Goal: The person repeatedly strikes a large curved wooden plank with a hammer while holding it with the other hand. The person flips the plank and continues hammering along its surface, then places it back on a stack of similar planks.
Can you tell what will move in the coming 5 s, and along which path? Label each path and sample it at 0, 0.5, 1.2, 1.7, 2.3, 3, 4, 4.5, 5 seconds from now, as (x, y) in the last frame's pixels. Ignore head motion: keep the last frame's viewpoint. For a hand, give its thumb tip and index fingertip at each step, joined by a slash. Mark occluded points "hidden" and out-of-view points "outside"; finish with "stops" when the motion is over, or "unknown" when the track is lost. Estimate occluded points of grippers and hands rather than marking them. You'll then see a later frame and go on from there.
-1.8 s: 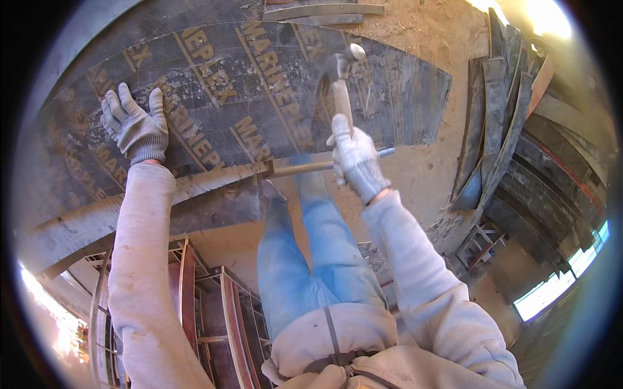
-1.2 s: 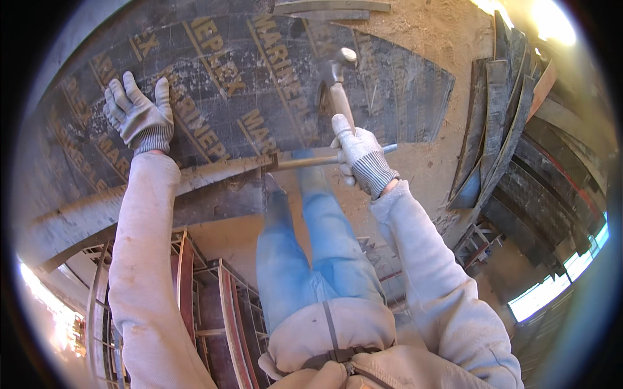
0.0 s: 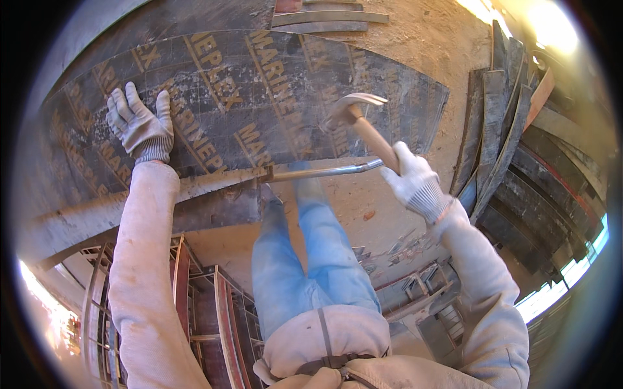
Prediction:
claw hammer with wooden handle: (368, 132) (370, 196) (344, 198) (346, 150) (341, 162) (325, 132) (358, 149) (413, 166) (343, 160)
dark curved plywood plank with printed lettering: (234, 117) (227, 107) (218, 95) (217, 97) (217, 100) (224, 109) (226, 101) (221, 110) (220, 110)
right hand: (380, 168)/(390, 155) (339, 199)/(346, 195) (314, 187)/(322, 185) (330, 181)/(326, 185) (332, 178)/(329, 181) (320, 170)/(335, 170) (351, 176)/(337, 179) (366, 188)/(373, 174) (346, 169)/(356, 160)

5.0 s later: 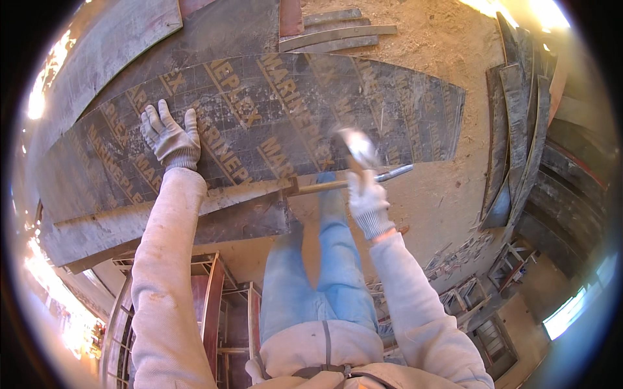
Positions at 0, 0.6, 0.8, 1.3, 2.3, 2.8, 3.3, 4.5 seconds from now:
claw hammer with wooden handle: (356, 165) (394, 178) (360, 165) (413, 206) (439, 140) (427, 183) (477, 179) (457, 174)
dark curved plywood plank with printed lettering: (243, 128) (245, 129) (245, 125) (261, 118) (335, 110) (343, 111) (328, 109) (332, 108)
left hand: (191, 110)/(160, 99) (189, 110)/(159, 98) (186, 109)/(158, 98) (172, 111)/(151, 104) (407, 145)/(410, 155) (410, 142)/(412, 148) (406, 137)/(404, 145) (410, 138)/(407, 150)
right hand: (359, 173)/(370, 165) (362, 181)/(368, 175) (353, 185)/(361, 176) (411, 222)/(408, 217) (437, 163)/(442, 163) (423, 187)/(423, 184) (471, 192)/(466, 194) (459, 182)/(457, 181)

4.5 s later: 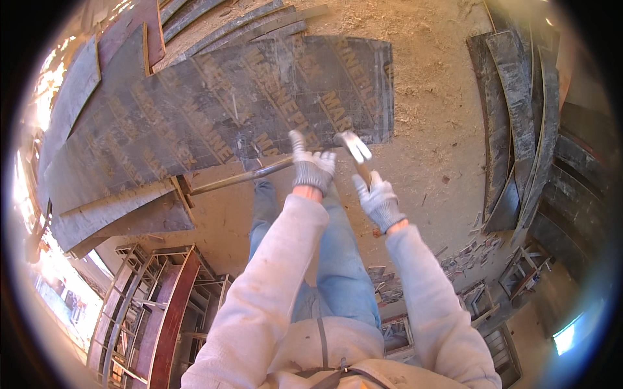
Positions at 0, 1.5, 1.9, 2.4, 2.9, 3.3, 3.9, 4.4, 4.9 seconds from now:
claw hammer with wooden handle: (363, 169) (443, 117) (437, 145) (403, 161) (430, 161) (354, 194) (253, 63) (301, 5) outside
dark curved plywood plank with printed lettering: (200, 119) (179, 128) (159, 148) (111, 148) (125, 105) (158, 69) (137, 80) (165, 82) (160, 93)
left hand: (294, 130)/(320, 144) (319, 139)/(320, 153) (321, 184)/(325, 212) (241, 139)/(244, 158) (245, 17)/(244, 52) (309, 130)/(319, 130) (247, 98)/(255, 106) (154, 85)/(129, 101) (148, 88)/(121, 106)
right hand: (359, 181)/(370, 179) (428, 126)/(427, 134) (425, 159)/(427, 160) (398, 158)/(397, 172) (417, 187)/(419, 198) (354, 235)/(362, 236) outside/(314, 36) outside outside

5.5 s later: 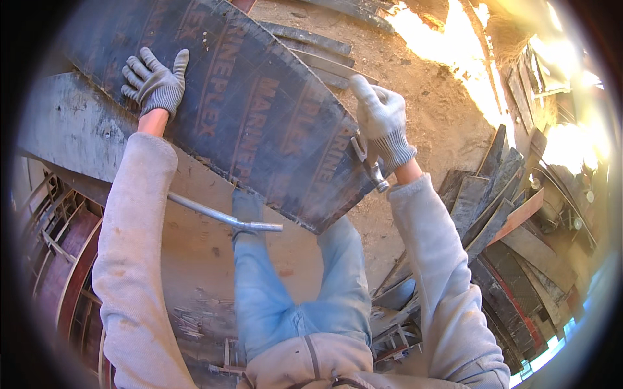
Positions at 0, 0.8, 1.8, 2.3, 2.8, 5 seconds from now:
claw hammer with wooden handle: (370, 154) (389, 186) (188, 31) (255, 206) (161, 38) outside
dark curved plywood plank with printed lettering: (175, 63) hidden (147, 39) (151, 41) (151, 43) (117, 4)
right hand: (355, 83)/(350, 100) (397, 240)/(403, 233) outside (283, 168)/(286, 204) (175, 11)/(180, 33) unknown

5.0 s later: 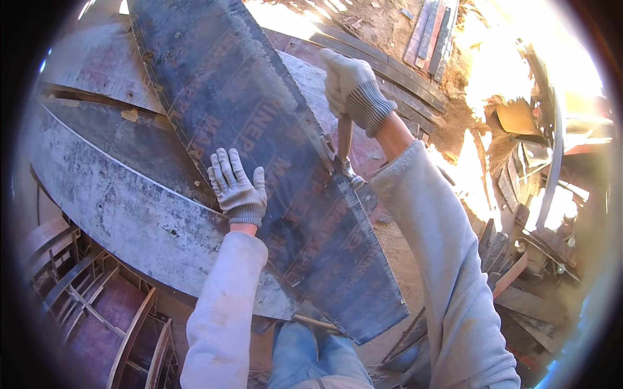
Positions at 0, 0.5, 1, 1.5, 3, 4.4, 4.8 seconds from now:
claw hammer with wooden handle: (344, 144) (343, 146) (336, 141) (328, 134) (361, 356) hidden outside
dark curved plywood plank with printed lettering: (261, 151) (256, 143) (261, 151) (262, 151) (331, 261) (371, 372) outside
left hand: (260, 167)/(231, 149) (264, 170)/(235, 151) (265, 169)/(235, 150) (264, 168)/(234, 150) (313, 299)/(300, 284) (327, 359)/(327, 346) (375, 382)/(371, 372)
right hand: (318, 73)/(322, 77) (289, 84)/(304, 95) (247, 120)/(270, 122) (240, 106)/(266, 120) (375, 330)/(364, 334) outside outside

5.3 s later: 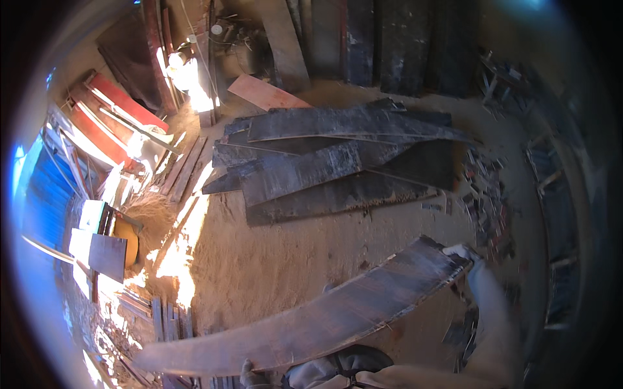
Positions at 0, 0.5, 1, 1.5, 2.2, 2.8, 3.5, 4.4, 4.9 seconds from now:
claw hammer with wooden handle: (400, 307) (412, 255) (419, 207) (358, 326) outside outside outside outside outside
dark curved plywood plank with printed lettering: (311, 329) (353, 153) (318, 144) (318, 144) (318, 144) (318, 144) hidden hidden hidden
left hand: (245, 353)/(250, 348) (313, 170)/(318, 171) (383, 219)/(376, 225) (343, 345)/(337, 336) outside outside outside outside outside
right hand: (445, 259)/(449, 260) (507, 144)/(504, 151) (421, 179)/(424, 180) (328, 291)/(336, 301) outside outside outside outside outside

